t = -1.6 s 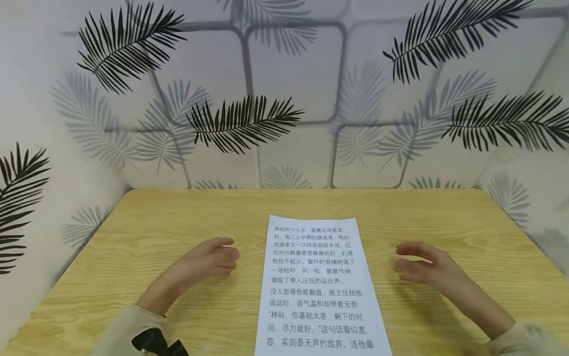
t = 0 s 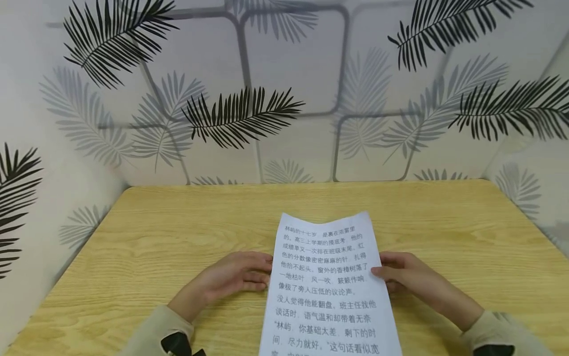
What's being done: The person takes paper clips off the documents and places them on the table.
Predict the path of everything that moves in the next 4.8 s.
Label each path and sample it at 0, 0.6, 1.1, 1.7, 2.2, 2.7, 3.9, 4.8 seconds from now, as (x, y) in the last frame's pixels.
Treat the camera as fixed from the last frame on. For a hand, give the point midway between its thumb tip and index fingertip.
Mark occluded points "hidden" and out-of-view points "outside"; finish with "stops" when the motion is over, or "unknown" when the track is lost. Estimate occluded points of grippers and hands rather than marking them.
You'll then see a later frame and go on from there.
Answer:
printed paper document: (327, 284) (324, 268) (327, 260) (328, 252) (330, 256) (331, 257) (328, 260) (318, 263)
small metal paper clip: (349, 222) (351, 196) (352, 180) (357, 164) (363, 167) (362, 168) hidden hidden
left hand: (274, 256) (270, 245) (273, 245) (270, 234) (272, 236) (272, 236) (272, 238) (267, 233)
right hand: (363, 258) (361, 244) (370, 235) (381, 178) (363, 161) (356, 164) (359, 169) (362, 180)

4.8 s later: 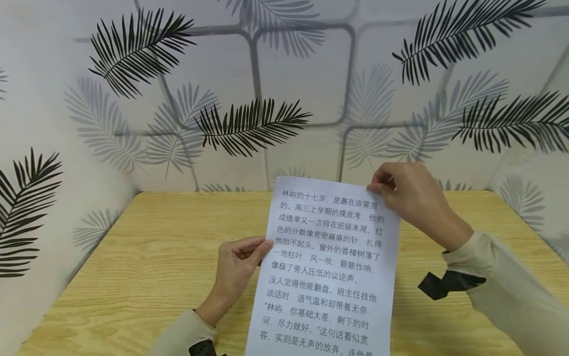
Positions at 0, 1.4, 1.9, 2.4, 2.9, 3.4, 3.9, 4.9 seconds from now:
printed paper document: (325, 268) (338, 268) (338, 269) (333, 268) (335, 267) (332, 264) (332, 262) (330, 259)
small metal paper clip: hidden hidden hidden (377, 178) (408, 179) (447, 207) (451, 229) (448, 251)
left hand: (275, 238) (283, 246) (283, 246) (278, 245) (279, 244) (277, 241) stops
right hand: (367, 188) (368, 182) (369, 183) (373, 176) (405, 171) (437, 198) (441, 219) (440, 241)

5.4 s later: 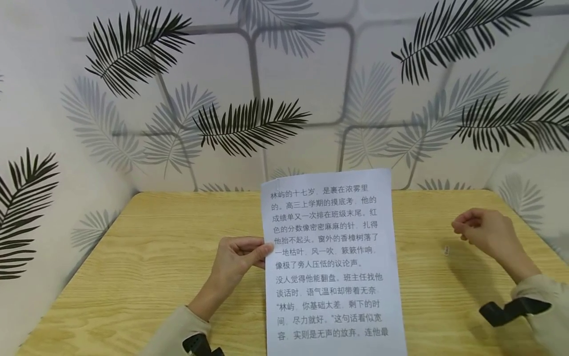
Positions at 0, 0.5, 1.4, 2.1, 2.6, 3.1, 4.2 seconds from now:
printed paper document: (332, 261) (332, 266) stops
small metal paper clip: (277, 184) (280, 187) (289, 186) (287, 186) (287, 186) hidden (399, 170)
right hand: (441, 221) (394, 171) (315, 171) (290, 180) (289, 181) (293, 182) (391, 165)

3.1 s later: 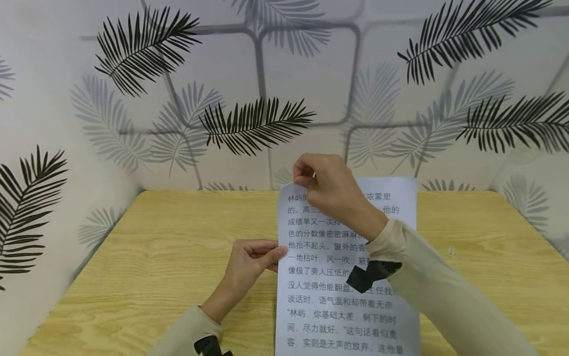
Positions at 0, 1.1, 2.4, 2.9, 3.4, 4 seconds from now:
small metal paper clip: hidden (405, 170) hidden hidden (452, 250) (452, 250)
right hand: (299, 181) (397, 165) unknown

